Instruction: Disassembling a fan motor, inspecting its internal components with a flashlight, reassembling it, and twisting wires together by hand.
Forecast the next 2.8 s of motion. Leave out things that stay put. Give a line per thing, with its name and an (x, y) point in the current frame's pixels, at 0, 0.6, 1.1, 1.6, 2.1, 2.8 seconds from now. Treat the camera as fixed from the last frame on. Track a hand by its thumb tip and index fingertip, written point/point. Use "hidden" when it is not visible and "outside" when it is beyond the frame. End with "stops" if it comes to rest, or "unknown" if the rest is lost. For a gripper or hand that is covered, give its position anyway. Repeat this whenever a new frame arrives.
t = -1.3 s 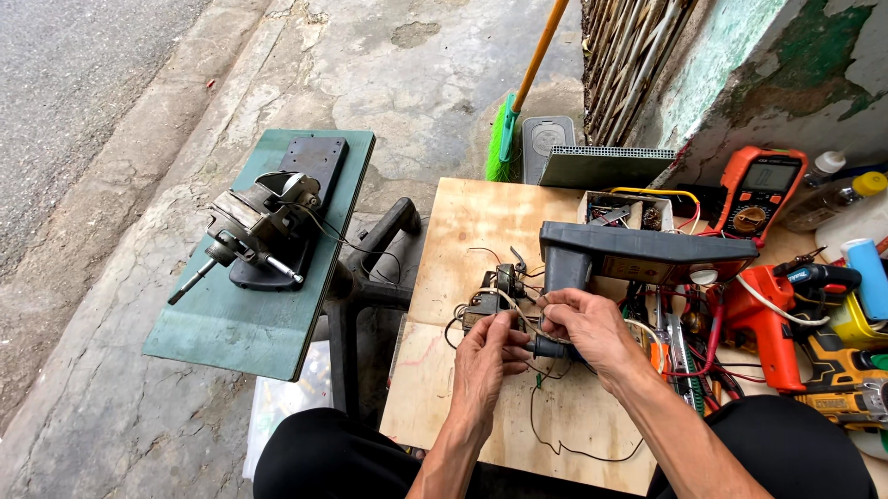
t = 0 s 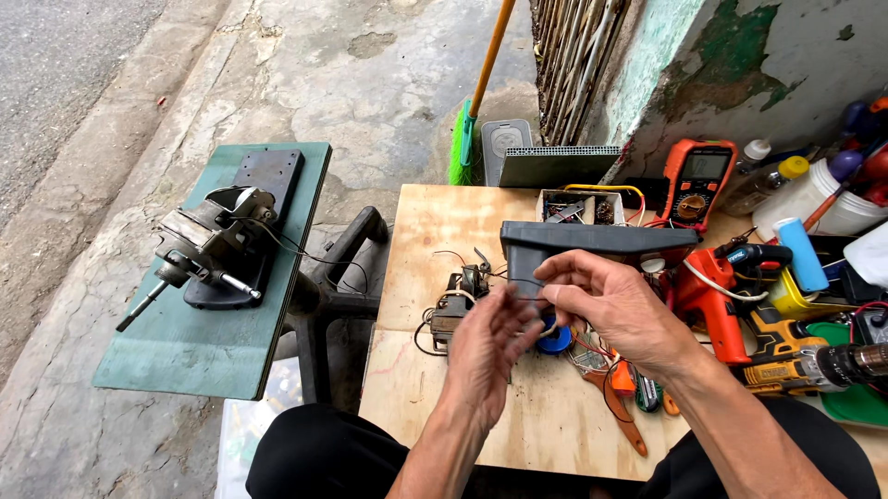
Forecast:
thin black wire: (522, 284) (553, 266) (523, 289) (512, 285) (570, 287) (457, 276)
left hand: (499, 286)/(516, 288) (432, 260)/(450, 251) (502, 277)/(518, 267) (455, 268)/(473, 255) (456, 279)/(473, 273) (463, 280)/(479, 272)
right hand: (544, 294)/(535, 282) (679, 256)/(657, 247) (550, 287)/(538, 281) (637, 277)/(620, 274) (750, 221)/(728, 234) (550, 332)/(539, 282)

